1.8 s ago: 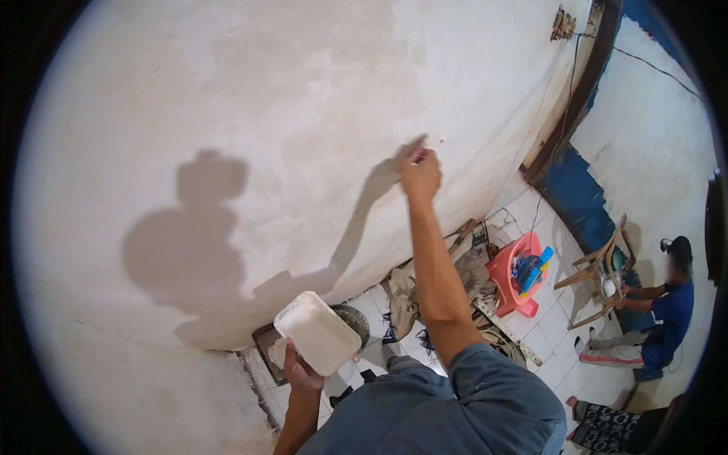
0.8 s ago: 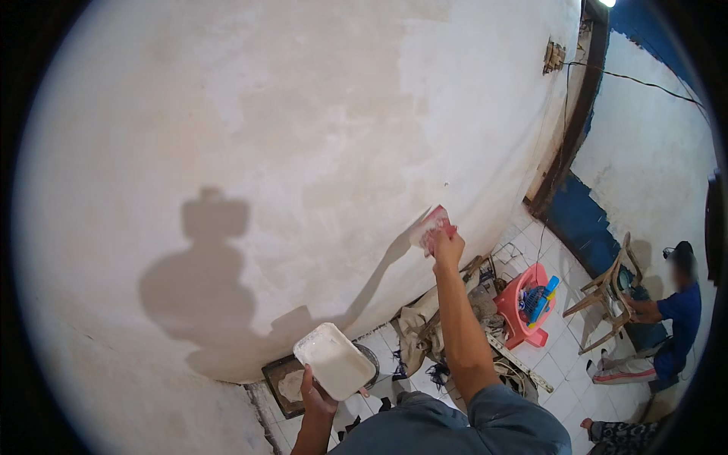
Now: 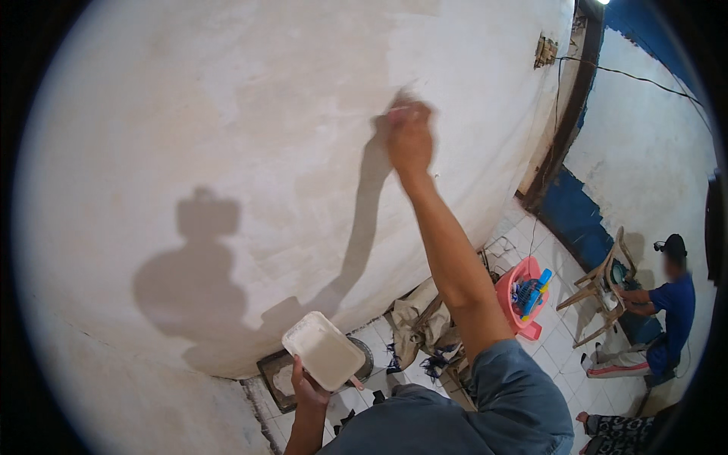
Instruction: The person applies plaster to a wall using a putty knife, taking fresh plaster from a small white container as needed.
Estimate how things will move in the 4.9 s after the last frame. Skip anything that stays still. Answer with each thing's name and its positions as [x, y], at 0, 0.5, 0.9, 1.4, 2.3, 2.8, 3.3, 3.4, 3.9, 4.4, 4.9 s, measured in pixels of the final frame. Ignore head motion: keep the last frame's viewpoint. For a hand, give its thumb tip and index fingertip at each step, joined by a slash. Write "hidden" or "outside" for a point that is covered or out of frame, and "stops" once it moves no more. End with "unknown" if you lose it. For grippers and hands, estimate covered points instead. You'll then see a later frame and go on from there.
red plastic putty knife: [403, 107] [447, 122] [379, 86] [305, 268] [320, 334] [319, 336] [331, 320] [335, 318] [338, 300] [313, 297] [314, 301]
small white plaster container: [323, 350] [312, 356] [313, 355] [316, 352] [328, 337] [328, 338] [322, 341] [320, 340] [303, 359] [278, 379] [257, 391]
left hand: [295, 358]/[309, 344] [286, 365]/[298, 350] [287, 364]/[300, 348] [289, 360]/[303, 344] [302, 341]/[313, 329] [305, 341]/[314, 330] [296, 347]/[312, 332] [294, 347]/[312, 332] [274, 368]/[289, 353] [251, 392]/[263, 375] [232, 403]/[243, 386]
right hand: [385, 129]/[397, 112] [436, 120]/[443, 115] [379, 104]/[380, 77] [325, 280]/[308, 265] [322, 319]/[328, 312] [320, 325]/[327, 319] [335, 304]/[340, 305] [341, 301]/[344, 303] [348, 294]/[346, 293] [322, 303]/[322, 296] [318, 301]/[318, 300]

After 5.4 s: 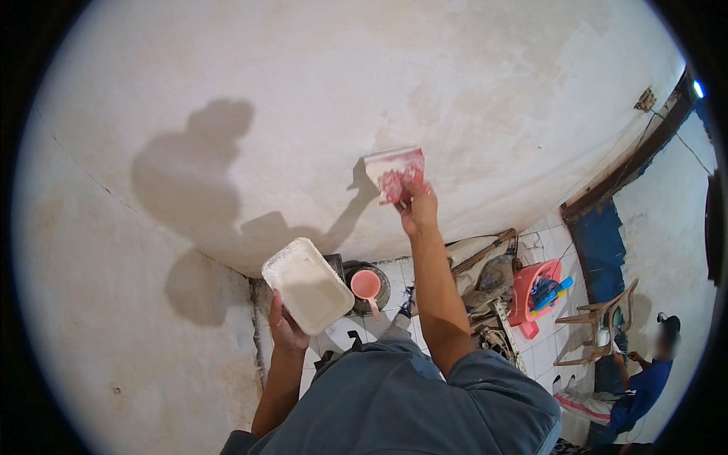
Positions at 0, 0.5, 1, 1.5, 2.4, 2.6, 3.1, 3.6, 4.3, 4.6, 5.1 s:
red plastic putty knife: [396, 173] [374, 169] [392, 213] [415, 199] [411, 169] [419, 169] [473, 193] [372, 219] [407, 218] [446, 191] [454, 184]
right hand: [404, 183]/[406, 178] [381, 169]/[382, 164] [401, 210]/[398, 210] [423, 207]/[423, 201] [412, 161]/[417, 162] [423, 178]/[428, 175] [468, 199]/[471, 197] [380, 224]/[384, 214] [411, 223]/[411, 217] [448, 190]/[449, 188] [434, 190]/[442, 187]

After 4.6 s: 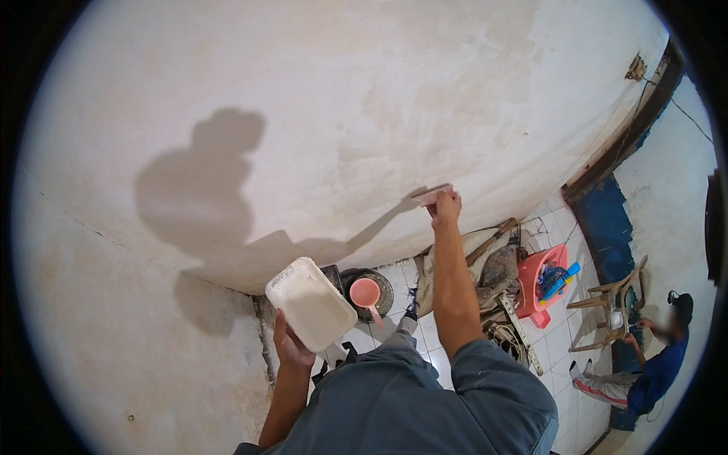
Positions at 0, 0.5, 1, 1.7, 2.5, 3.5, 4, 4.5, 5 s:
red plastic putty knife: [433, 195] [440, 188] [391, 235] [386, 219] [396, 201] [384, 218] [492, 158] [380, 227] [468, 181]
small white plaster container: [311, 304] [313, 301] [313, 302] [314, 302] [321, 304] [329, 294] [334, 294] [322, 299] [323, 300]
right hand: [435, 193]/[436, 191] [420, 196]/[428, 191] [394, 240]/[392, 234] [385, 225]/[391, 216] [386, 205]/[395, 200] [400, 227]/[401, 216] [479, 170]/[489, 160] [381, 234]/[379, 220] [451, 192]/[462, 181]

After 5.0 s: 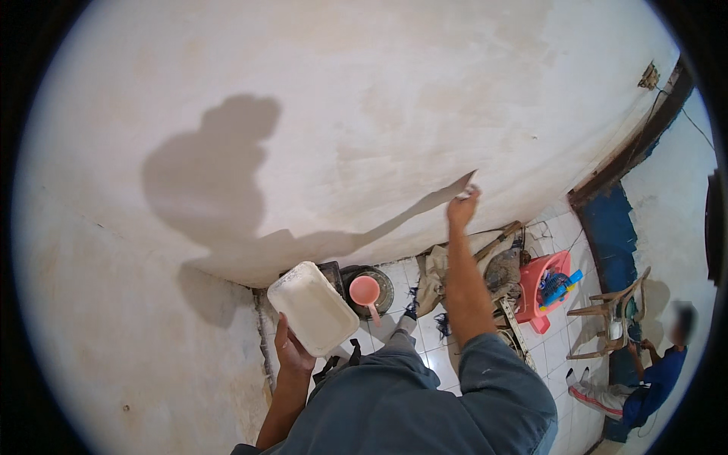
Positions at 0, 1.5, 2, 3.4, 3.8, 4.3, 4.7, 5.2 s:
red plastic putty knife: [469, 185] [453, 214] [442, 185] [415, 244] [381, 283] [388, 264] [418, 255] [487, 192]
small white plaster container: [313, 308] [342, 299] [333, 294] [350, 301] [373, 289] [374, 284] [378, 274] [396, 261]
left hand: [278, 317]/[293, 301] [307, 302]/[324, 287] [300, 296]/[317, 281] [320, 296]/[341, 285] [344, 284]/[365, 275] [345, 277]/[366, 268] [346, 270]/[365, 261] [363, 262]/[382, 251]
right hand: [450, 196]/[462, 184] [457, 216]/[456, 212] [438, 198]/[447, 187] [424, 263]/[429, 250] [391, 288]/[403, 265] [401, 272]/[417, 244] [431, 257]/[438, 245] [494, 204]/[495, 198]

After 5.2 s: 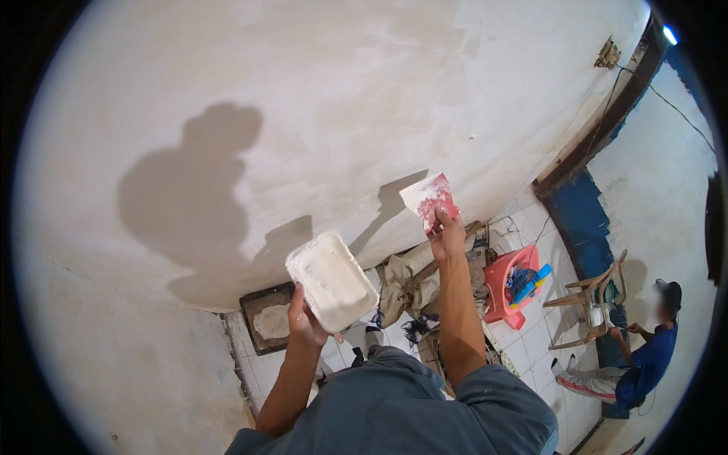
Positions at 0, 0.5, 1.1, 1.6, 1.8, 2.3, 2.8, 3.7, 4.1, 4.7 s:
red plastic putty knife: [430, 199] [438, 165] [433, 152] [418, 207] [423, 177] [388, 142] [437, 168] [450, 116] [429, 144] [461, 58]
left hand: [296, 285]/[318, 271] [296, 291]/[315, 276] [306, 296]/[323, 278] [304, 296]/[322, 278] [304, 298]/[323, 279] [314, 290]/[330, 274] [306, 290]/[325, 274] stops
right hand: [438, 212]/[440, 204] [445, 167]/[450, 163] [435, 151]/[439, 150] [425, 211]/[425, 209] [430, 171]/[430, 173] [397, 150]/[411, 139] [445, 161]/[447, 161] [456, 137]/[459, 121] [437, 155]/[438, 138] [473, 77]/[472, 60]

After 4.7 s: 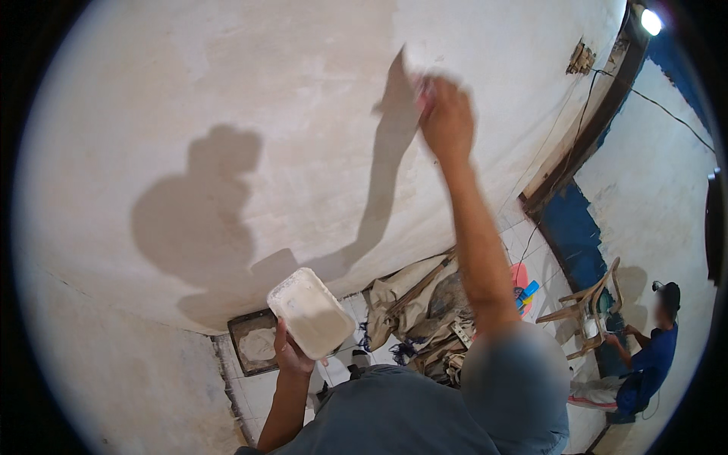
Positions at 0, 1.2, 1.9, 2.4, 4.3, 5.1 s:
red plastic putty knife: [419, 82] [437, 20] [351, 239] [312, 301] [297, 292] [312, 281]
left hand: [276, 319]/[296, 304] [278, 320]/[299, 302] [288, 315]/[307, 301] [289, 311]/[305, 297] [278, 310]/[292, 295] [272, 313]/[288, 296]
right hand: [432, 100]/[431, 83] [455, 40]/[451, 24] [365, 241]/[368, 215] [319, 300]/[324, 265] [301, 295]/[297, 264] [319, 270]/[323, 242]

